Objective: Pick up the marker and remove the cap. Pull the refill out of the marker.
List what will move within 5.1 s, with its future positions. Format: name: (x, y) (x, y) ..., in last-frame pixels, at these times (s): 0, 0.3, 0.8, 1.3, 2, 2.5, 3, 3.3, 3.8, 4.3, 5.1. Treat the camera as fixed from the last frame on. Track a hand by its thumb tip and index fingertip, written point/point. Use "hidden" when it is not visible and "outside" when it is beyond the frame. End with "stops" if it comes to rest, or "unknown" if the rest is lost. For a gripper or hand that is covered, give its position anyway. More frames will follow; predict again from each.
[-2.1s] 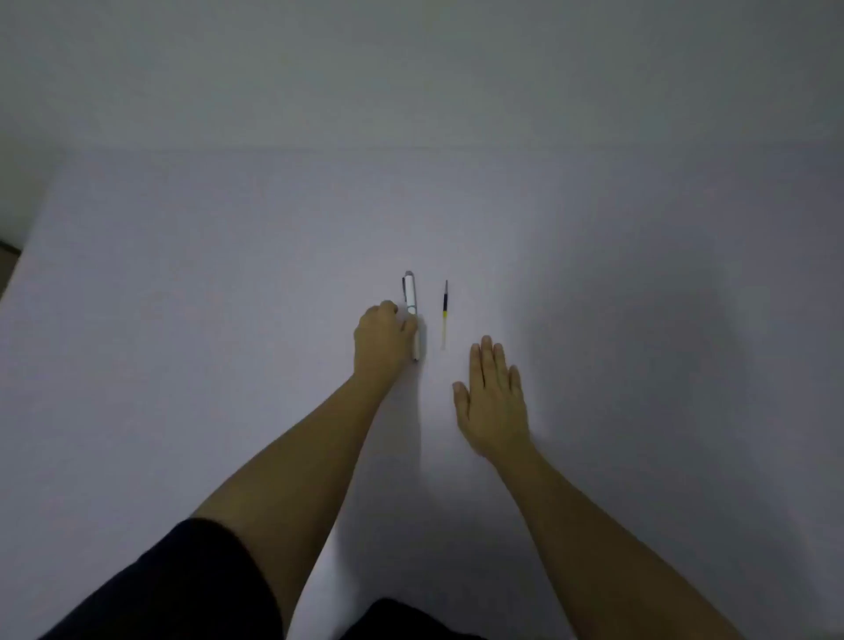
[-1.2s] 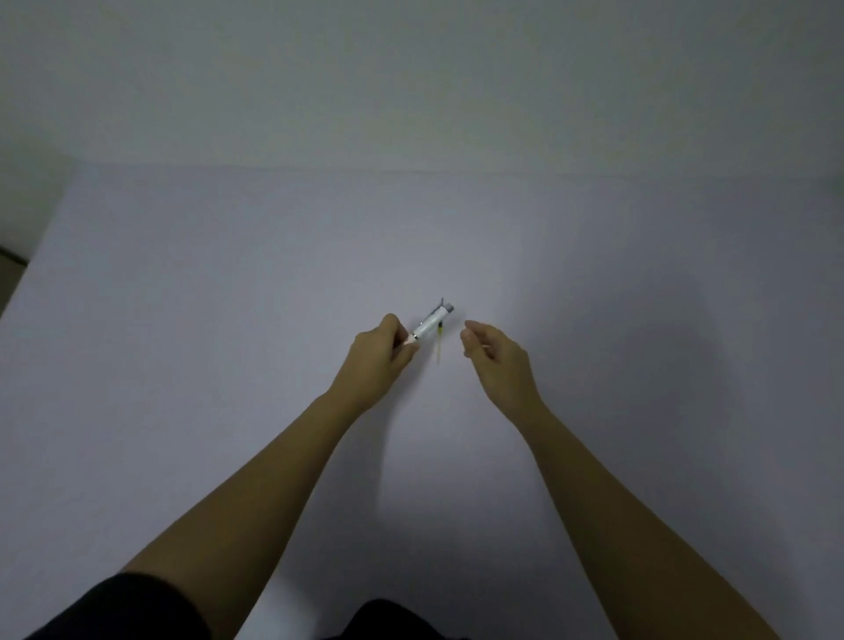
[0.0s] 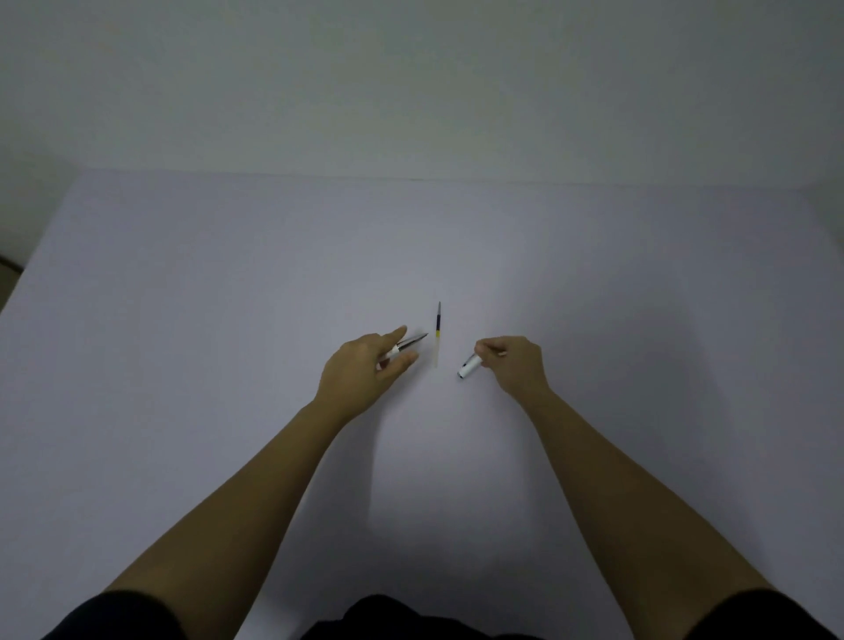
white marker barrel: (389, 355) (393, 349) (392, 347) (409, 341) (412, 332) (412, 328) (414, 329) (414, 326) (410, 321) (405, 318) (406, 327)
silver marker tip section: (411, 340) (416, 331) (418, 330) (435, 338) (442, 329) (446, 321) (446, 324) (450, 318) (444, 309) (445, 297) (490, 259)
left hand: (410, 345)/(404, 320) (408, 339)/(405, 320) (398, 345)/(383, 363) (409, 341)/(408, 347) (413, 331)/(411, 336) (410, 328)/(407, 335) (412, 328)/(408, 336) (415, 327)/(411, 336) (409, 320)/(408, 338) (404, 319)/(409, 331) (404, 328)/(416, 337)
right hand: (478, 347)/(477, 347) (476, 346)/(480, 348) (464, 313)/(458, 322) (441, 336)/(434, 338) (445, 324)/(441, 323) (443, 321)/(443, 314) (444, 324)/(443, 319) (449, 319)/(450, 315) (445, 298)/(448, 298) (450, 296)/(447, 287) (498, 245)/(507, 245)

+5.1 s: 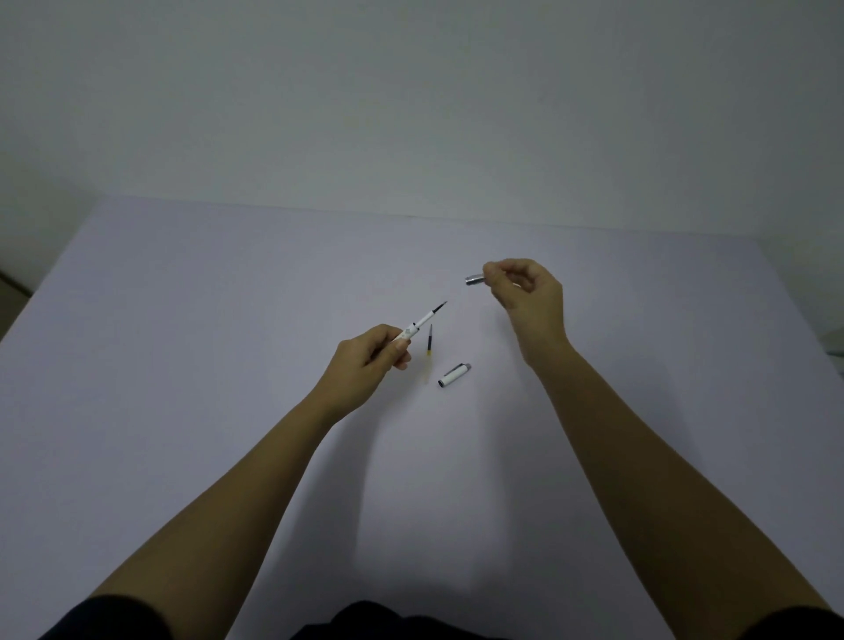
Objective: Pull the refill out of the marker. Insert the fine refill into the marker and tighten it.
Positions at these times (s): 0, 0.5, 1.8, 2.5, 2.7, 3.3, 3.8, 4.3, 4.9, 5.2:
white marker barrel: (404, 337) (403, 329) (400, 346) (393, 318) (396, 317) (375, 316) (384, 314) (400, 321) (409, 304) (410, 297)
silver marker tip section: (477, 278) (472, 388) (462, 378) stops
white refill with black tip: (427, 317) (426, 309) (457, 298) (442, 337) stops
clear black and yellow refill: (429, 352) (429, 352) (429, 352) (429, 352) (429, 352) (421, 349) (439, 285) (453, 280) (433, 289) (434, 283)
left hand: (401, 338)/(411, 346) (401, 330)/(409, 339) (401, 350)/(403, 359) (395, 318)/(397, 326) (397, 317)/(398, 325) (376, 317)/(379, 325) (384, 314)/(387, 319) (398, 322)/(403, 327) (409, 305)/(413, 309) (410, 298)/(415, 304)
right hand: (485, 267)/(492, 267) (473, 372)/(483, 375) (465, 284)/(462, 286) (441, 319)/(450, 325) (434, 319)/(444, 322) (422, 326)/(427, 323) (454, 266)/(451, 265) (472, 257)/(473, 254) (448, 279)/(443, 279) (457, 282)/(444, 291)

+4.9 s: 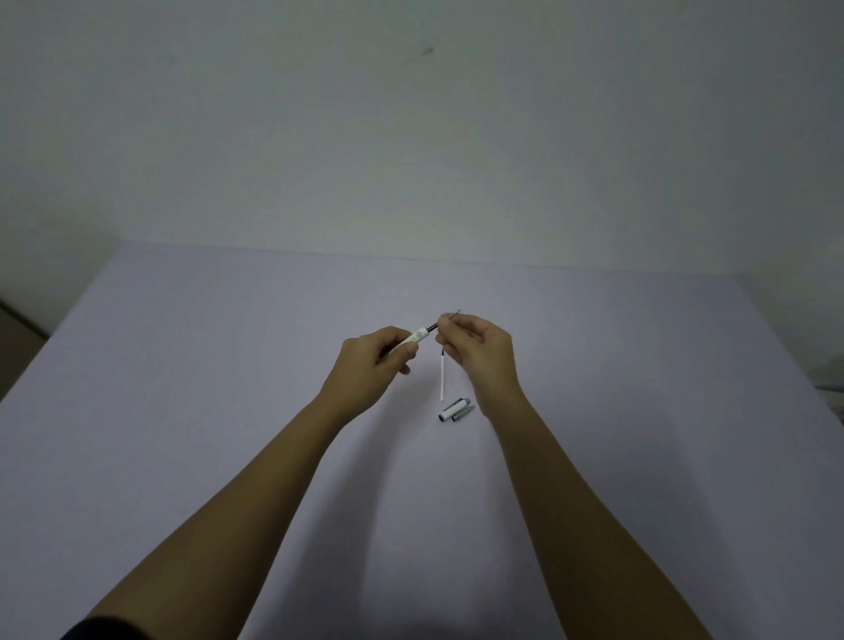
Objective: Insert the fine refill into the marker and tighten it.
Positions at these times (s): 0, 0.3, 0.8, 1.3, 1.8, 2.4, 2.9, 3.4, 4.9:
white marker barrel: (410, 340) (412, 334) (405, 329) (401, 335) (398, 364) (398, 368) (404, 366) (407, 364) (412, 356)
silver marker tip section: (463, 413) (463, 413) (463, 413) (464, 416) (480, 383) (456, 358) (444, 359) (436, 361) (439, 352)
clear black and yellow refill: (433, 327) (434, 321) (425, 314) (420, 321) (420, 354) (421, 363) (425, 362) hidden hidden
left hand: (411, 341)/(415, 346) (411, 335)/(416, 341) (404, 329)/(410, 336) (399, 337)/(404, 342) (397, 365)/(402, 369) (394, 368)/(400, 373) (403, 366)/(403, 375) (404, 364)/(404, 377) (410, 358)/(415, 365)
right hand: (446, 318)/(442, 317) (454, 320)/(443, 329) (471, 407)/(485, 403) (464, 412)/(478, 411) (483, 387)/(481, 379) (466, 364)/(462, 351) (455, 360)/(449, 352) (448, 359)/(442, 353) (440, 339)/(439, 351)

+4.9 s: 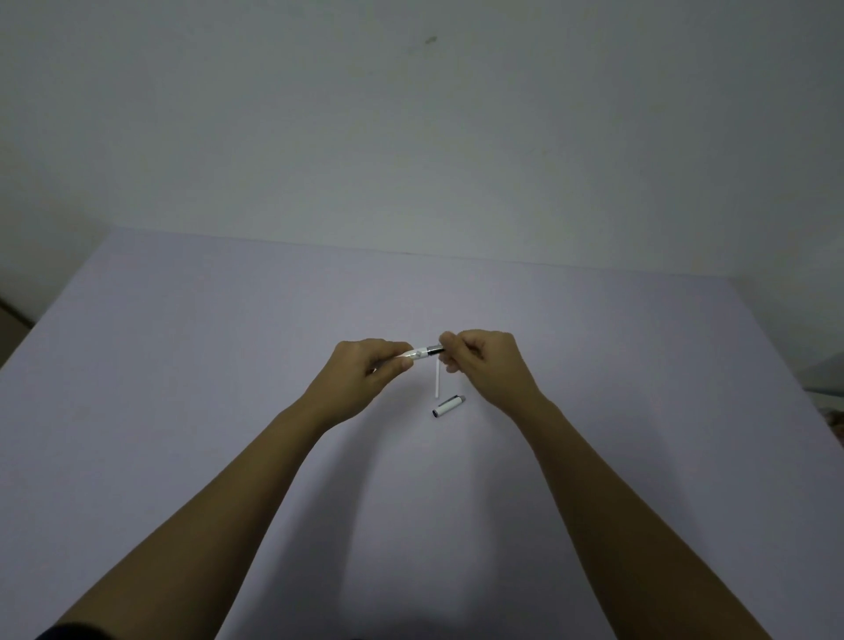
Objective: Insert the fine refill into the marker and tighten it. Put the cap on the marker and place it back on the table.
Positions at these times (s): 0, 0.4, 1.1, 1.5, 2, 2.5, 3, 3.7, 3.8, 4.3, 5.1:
white marker barrel: (410, 354) (409, 354) (409, 357) (410, 355) (412, 353) (403, 350) (383, 343) (386, 362) (386, 361) (398, 359) (394, 367)
white marker cap with clip: (448, 406) (448, 406) (448, 406) (448, 406) (448, 406) (448, 406) (447, 405) (465, 341) (464, 341) (438, 346) (428, 339)
silver marker tip section: (438, 350) (434, 350) (436, 353) (438, 351) (436, 349) (433, 341) (416, 333) (420, 352) (418, 351) hidden hidden
left hand: (408, 356)/(413, 363) (405, 357)/(413, 362) (406, 357)/(413, 361) (408, 356)/(413, 361) (407, 354)/(411, 360) (398, 352)/(405, 355) (380, 343)/(390, 344) (388, 361)/(394, 362) (387, 360)/(393, 359) (397, 358)/(404, 356) (401, 365)/(403, 368)
right hand: (439, 337)/(437, 349) (440, 341)/(439, 351) (435, 352)/(436, 351) (437, 351)/(437, 347) (441, 343)/(435, 344) (455, 333)/(444, 329) (448, 395)/(463, 403) (471, 340)/(469, 338) (471, 339)/(468, 337) (446, 341)/(440, 340) (429, 332)/(426, 335)

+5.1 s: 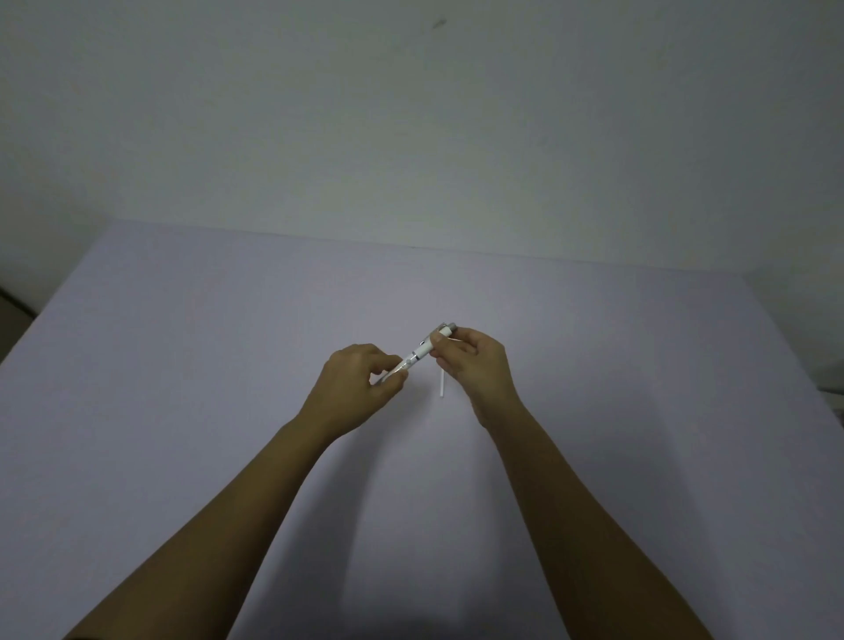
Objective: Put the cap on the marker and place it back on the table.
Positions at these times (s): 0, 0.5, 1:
white marker cap with clip: (434, 340) (412, 353) (411, 350)
left hand: (405, 366)/(407, 368) (406, 385)/(400, 403) (412, 375)/(404, 385)
right hand: (434, 332)/(431, 335) (457, 379)/(461, 365) (453, 404)/(462, 380)

